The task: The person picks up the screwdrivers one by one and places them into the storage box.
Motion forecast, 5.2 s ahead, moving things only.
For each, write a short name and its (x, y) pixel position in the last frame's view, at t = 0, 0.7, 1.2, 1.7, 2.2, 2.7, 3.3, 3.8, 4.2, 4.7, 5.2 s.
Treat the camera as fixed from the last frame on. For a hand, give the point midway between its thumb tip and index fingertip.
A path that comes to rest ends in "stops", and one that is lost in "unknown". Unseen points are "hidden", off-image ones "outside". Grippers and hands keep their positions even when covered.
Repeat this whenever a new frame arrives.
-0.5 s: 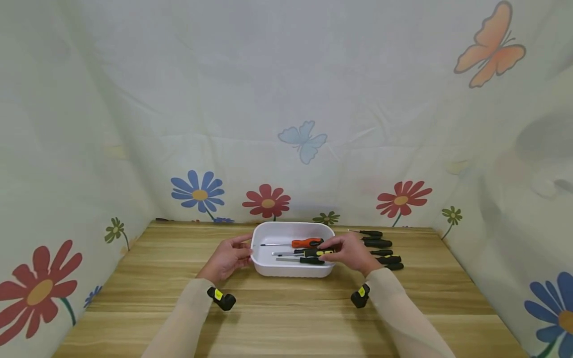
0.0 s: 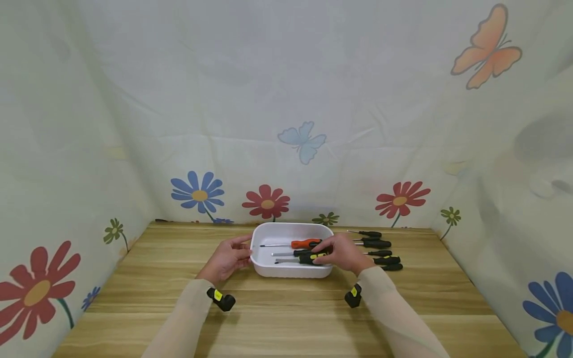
right hand: (306, 255) (305, 260) (305, 262) (306, 263) (307, 264) (307, 264) (306, 261) (314, 253) (324, 251) (338, 247) (357, 250)

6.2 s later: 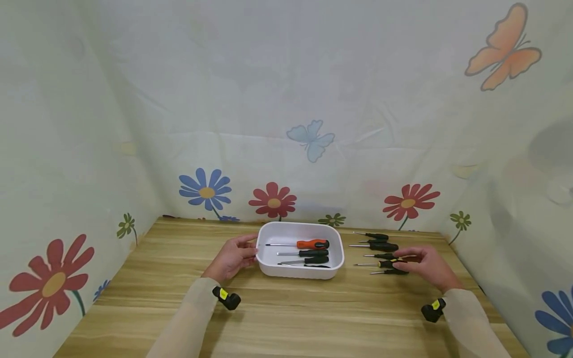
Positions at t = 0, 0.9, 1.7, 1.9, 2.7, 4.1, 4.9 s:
right hand: (386, 257) (389, 259) (390, 262) (391, 264) (389, 270) stops

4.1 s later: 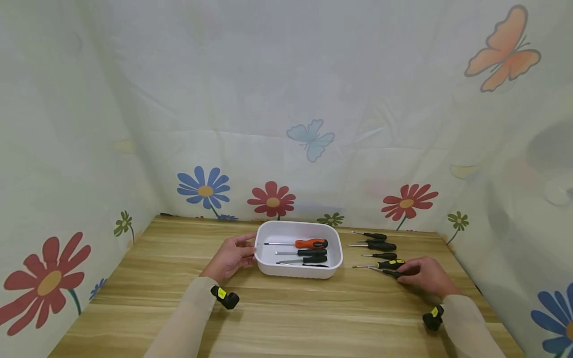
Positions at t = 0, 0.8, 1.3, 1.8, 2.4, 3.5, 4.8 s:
slim dark green screwdriver: (389, 272) (392, 271) (389, 263) (374, 253) (348, 248) (316, 250) (308, 259)
right hand: (389, 274) (390, 273) (384, 262) (369, 253) (348, 249) (318, 250) (308, 257)

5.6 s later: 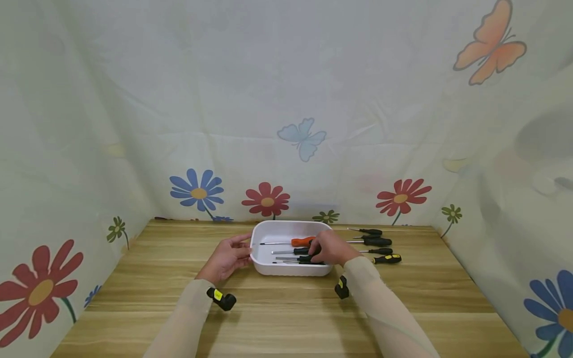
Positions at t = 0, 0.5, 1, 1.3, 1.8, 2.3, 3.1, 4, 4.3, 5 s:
right hand: (303, 258) (304, 259) (306, 258) (306, 255) (310, 247) (323, 242) (343, 241) (369, 246) (373, 248) (375, 250)

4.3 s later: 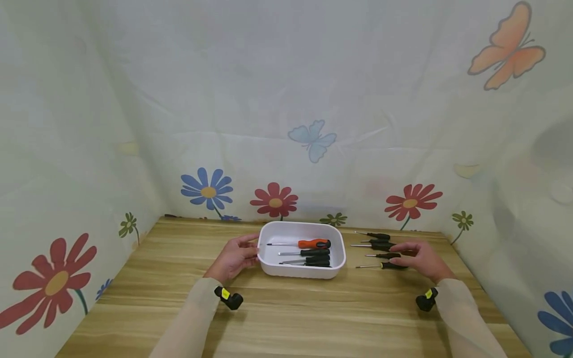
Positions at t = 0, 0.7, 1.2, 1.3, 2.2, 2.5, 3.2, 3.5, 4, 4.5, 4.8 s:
black and yellow screwdriver: (386, 266) (385, 265) (386, 265) (386, 266) (384, 266) (383, 266) (382, 251) (376, 246) (358, 243) (341, 243) (331, 244)
right hand: (381, 252) (383, 255) (383, 259) (383, 259) (385, 266) (384, 265) (384, 251) (378, 247) (361, 245) (345, 245) (334, 245)

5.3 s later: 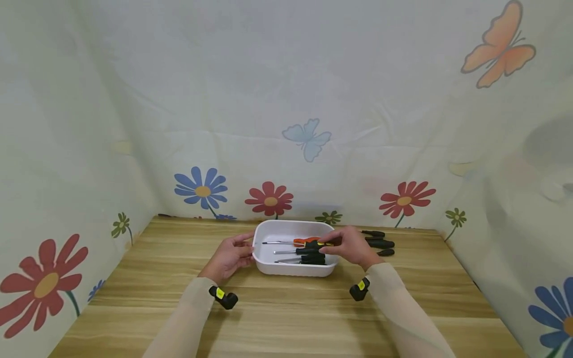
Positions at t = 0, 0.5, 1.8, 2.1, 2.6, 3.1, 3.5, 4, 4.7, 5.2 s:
black and yellow screwdriver: (310, 246) (304, 251) (303, 256) stops
right hand: (313, 245) (307, 250) (305, 257) (306, 256) (306, 254) (309, 247) (315, 243) (328, 235) (351, 236) (364, 244)

